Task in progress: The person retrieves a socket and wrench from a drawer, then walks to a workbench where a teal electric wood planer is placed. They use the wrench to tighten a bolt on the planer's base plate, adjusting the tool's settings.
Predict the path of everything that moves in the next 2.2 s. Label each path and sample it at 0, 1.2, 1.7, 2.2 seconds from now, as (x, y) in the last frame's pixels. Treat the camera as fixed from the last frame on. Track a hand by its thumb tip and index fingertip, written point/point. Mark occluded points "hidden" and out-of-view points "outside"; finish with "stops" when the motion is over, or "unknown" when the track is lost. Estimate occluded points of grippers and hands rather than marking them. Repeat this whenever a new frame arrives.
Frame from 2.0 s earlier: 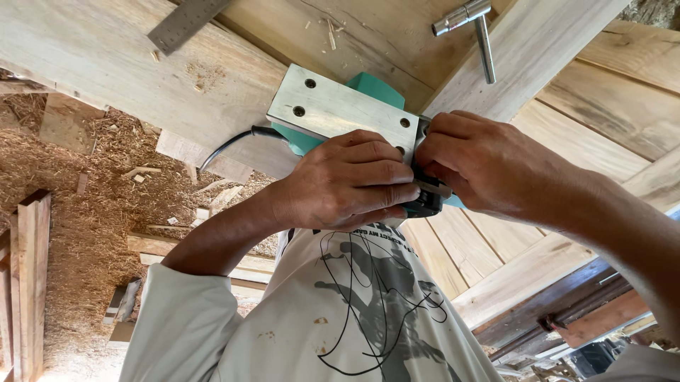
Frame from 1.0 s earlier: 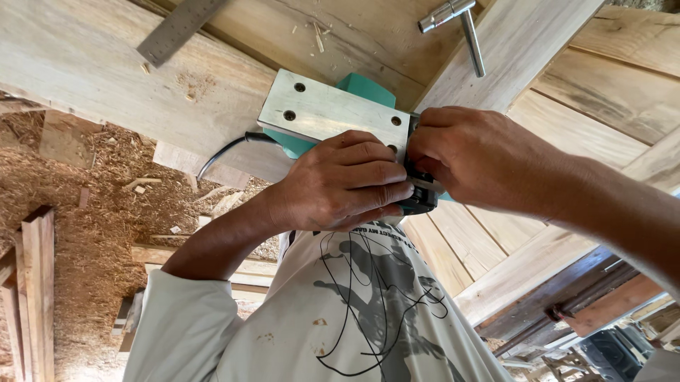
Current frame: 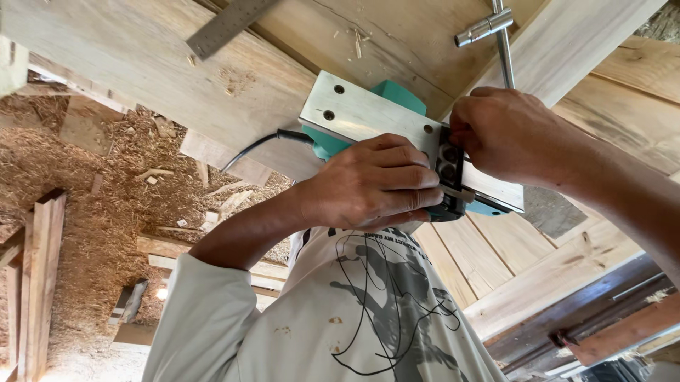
left hand: (425, 220)/(440, 196) (424, 225)/(441, 199) (433, 221)/(449, 190) (435, 184)/(444, 171)

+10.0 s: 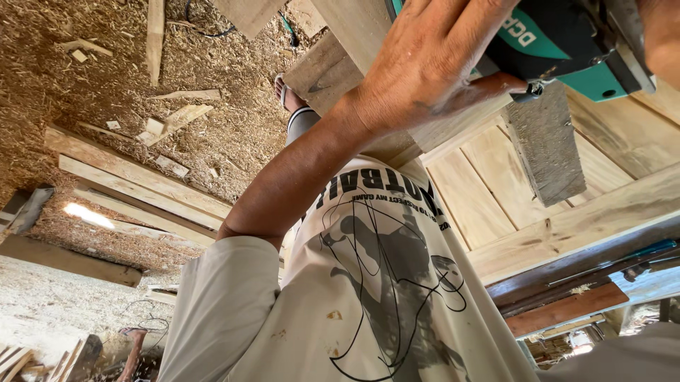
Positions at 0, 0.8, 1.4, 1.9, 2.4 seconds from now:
teal electric wood planer: (537, 37) (518, 37) (513, 31) (510, 36) (511, 39)
left hand: (510, 92)/outside (497, 102)/outside (514, 94)/outside (524, 86)/(590, 26) (514, 98)/(581, 21)
right hand: outside/(589, 4) (608, 4)/(584, 14) outside/(588, 7) outside/(581, 17) unknown

